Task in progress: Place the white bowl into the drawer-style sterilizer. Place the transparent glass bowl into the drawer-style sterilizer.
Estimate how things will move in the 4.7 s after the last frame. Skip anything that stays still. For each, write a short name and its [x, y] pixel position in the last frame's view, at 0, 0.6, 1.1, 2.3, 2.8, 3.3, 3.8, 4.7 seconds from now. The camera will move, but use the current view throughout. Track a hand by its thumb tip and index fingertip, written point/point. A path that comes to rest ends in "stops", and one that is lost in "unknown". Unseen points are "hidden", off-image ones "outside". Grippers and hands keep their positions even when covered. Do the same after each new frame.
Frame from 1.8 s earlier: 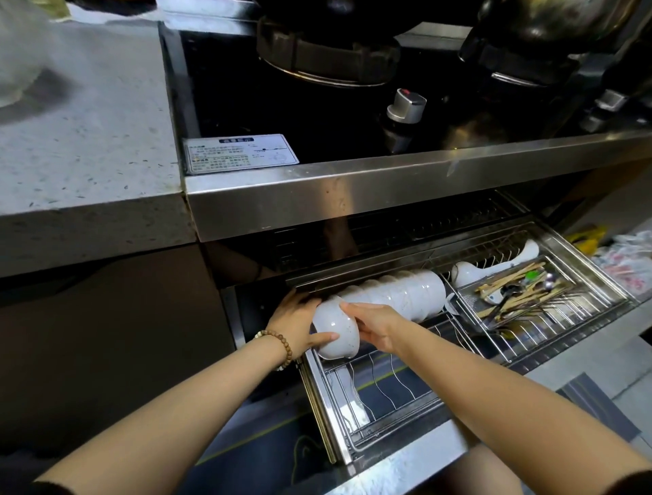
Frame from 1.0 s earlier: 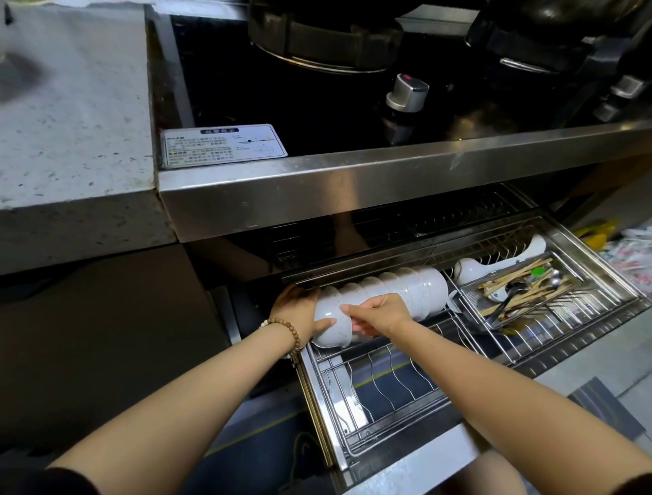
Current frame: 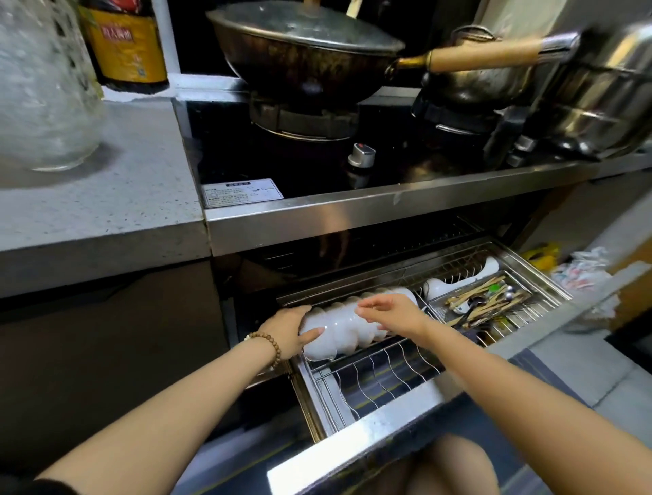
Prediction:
patterned clear glass bowl: hidden outside outside outside [344, 245] [359, 343] [348, 381] [338, 392]
left hand: [323, 328]/[310, 303] [301, 177]/[306, 101] outside outside [328, 212]/[321, 226] [338, 314]/[340, 308] [320, 371]/[308, 327] [319, 375]/[310, 334]
right hand: [356, 313]/[355, 309] [349, 161]/[355, 97] [19, 21]/outside outside [349, 241]/[335, 242] [358, 314]/[351, 320] [341, 348]/[335, 355] [330, 365]/[337, 372]

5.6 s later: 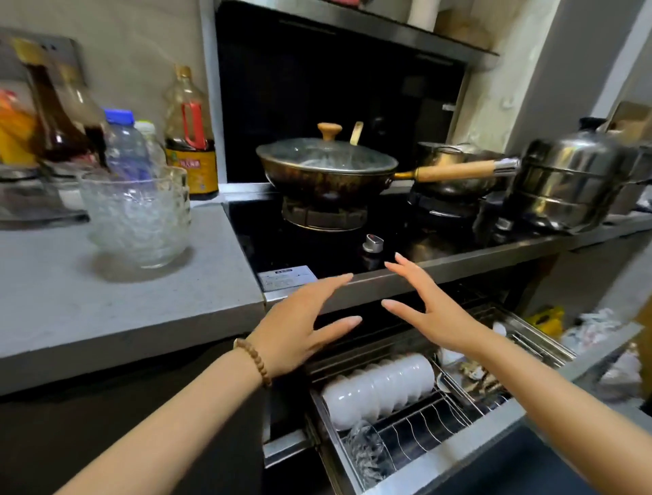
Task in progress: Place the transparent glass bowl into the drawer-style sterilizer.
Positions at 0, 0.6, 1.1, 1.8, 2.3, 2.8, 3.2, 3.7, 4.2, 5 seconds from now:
patterned clear glass bowl: [137, 198] [137, 198] [121, 182] [142, 138] [358, 267] [411, 361] [402, 396] [392, 421] [384, 438] [387, 437]
left hand: [358, 321]/[355, 271] [113, 198]/[112, 156] [119, 189]/[119, 180] [140, 147]/[130, 162] [347, 249]/[333, 262] [395, 338]/[389, 328] [368, 408]/[353, 366] [373, 437]/[341, 379] [373, 439]/[341, 379] [368, 433]/[341, 384]
right hand: [383, 301]/[382, 260] [204, 196]/[209, 150] [141, 192]/[157, 182] [166, 156]/[193, 159] [364, 263]/[361, 276] [408, 338]/[402, 346] [396, 372]/[393, 381] [383, 396]/[384, 406] [377, 414]/[376, 421] [378, 398]/[378, 385]

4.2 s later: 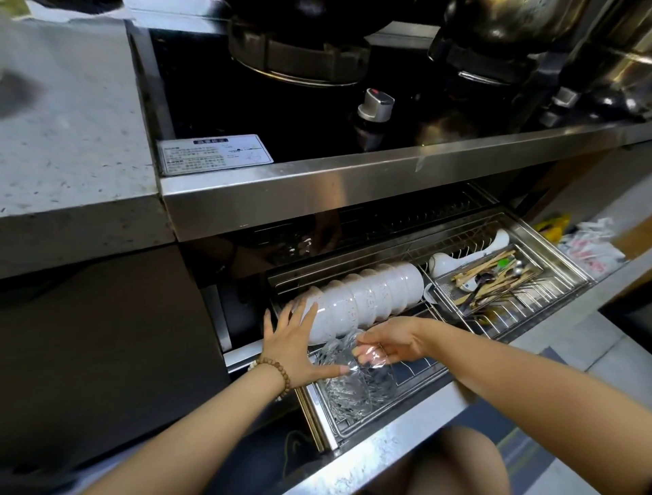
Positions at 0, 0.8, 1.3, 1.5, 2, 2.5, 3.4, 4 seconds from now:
patterned clear glass bowl: outside outside outside outside outside outside outside [470, 270]
left hand: [349, 369]/[316, 297] [344, 362]/[316, 303] [354, 278]/[354, 233] [175, 86]/[245, 41] outside outside unknown
right hand: [356, 338]/[354, 346] [359, 325]/[360, 307] [417, 219]/[406, 154] [316, 76]/outside outside outside unknown

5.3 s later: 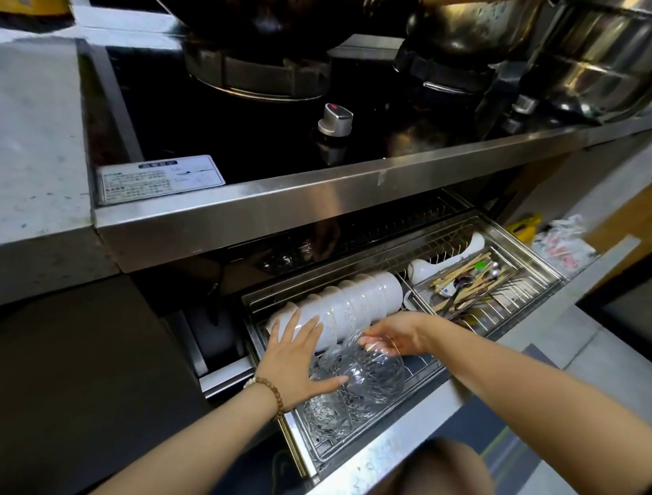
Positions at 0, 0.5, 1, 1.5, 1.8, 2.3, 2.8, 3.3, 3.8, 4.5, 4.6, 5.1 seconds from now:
patterned clear glass bowl: outside outside outside outside outside outside outside outside [186, 71] [441, 292] [436, 298] [407, 328]
left hand: [346, 379]/[321, 317] [346, 378]/[321, 316] [345, 370]/[322, 322] [383, 302]/[376, 250] [146, 73]/outside unknown
right hand: [362, 334]/[359, 342] [353, 347]/[352, 353] [365, 332]/[371, 334] [429, 268]/[437, 194] [290, 144]/[310, 27] outside outside outside unknown

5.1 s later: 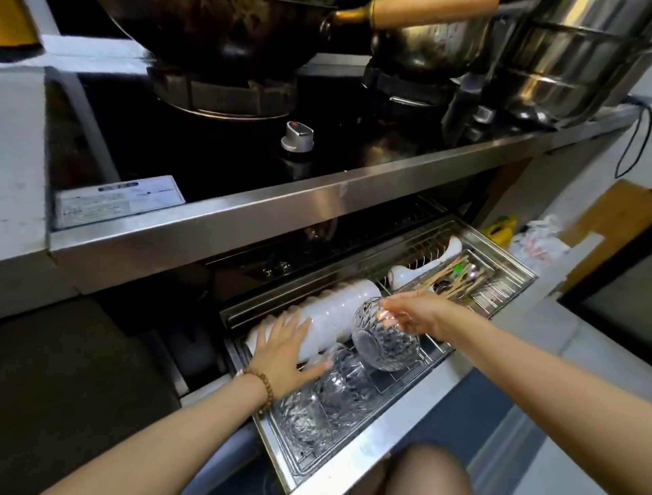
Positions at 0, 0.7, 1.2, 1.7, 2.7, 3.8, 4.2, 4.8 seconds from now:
patterned clear glass bowl: [386, 335] [373, 363] [364, 367] [368, 371] hidden hidden hidden hidden
left hand: [330, 361]/[309, 314] [334, 369]/[306, 319] [333, 370]/[307, 320] [333, 371]/[309, 323] outside outside outside outside/[94, 68]
right hand: [378, 303]/[377, 308] [358, 335]/[355, 344] [353, 346]/[353, 354] [364, 337]/[361, 342] [117, 102]/outside outside outside [108, 14]/[144, 77]

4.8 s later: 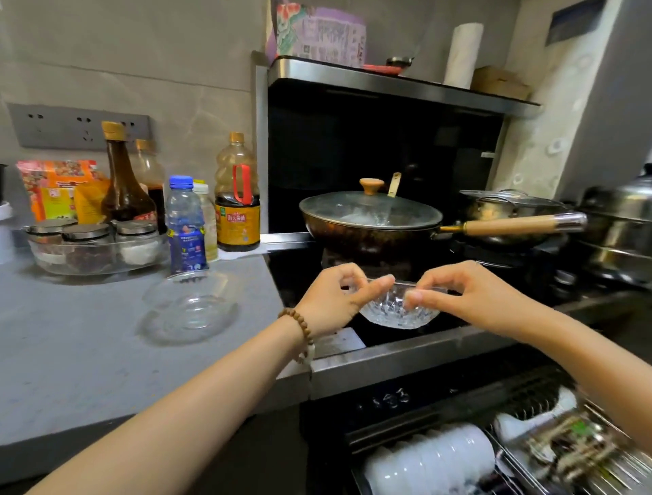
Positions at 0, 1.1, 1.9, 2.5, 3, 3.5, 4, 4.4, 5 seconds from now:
patterned clear glass bowl: [398, 304] [532, 473] outside outside outside outside hidden hidden hidden
left hand: [393, 278]/[369, 296] [487, 466]/[459, 427] outside/[447, 451] outside/[448, 450] [483, 491]/[448, 443] [516, 377]/[492, 318] [259, 297]/[243, 253] [191, 319]/[188, 286] [193, 306]/[191, 311]
right hand: [408, 296]/[400, 306] [517, 439]/[522, 448] [488, 474]/[496, 494] [489, 481]/outside [499, 446]/[498, 446] [516, 378]/[516, 324] [319, 316]/[329, 266] [224, 309]/[231, 270] [211, 309]/[217, 304]

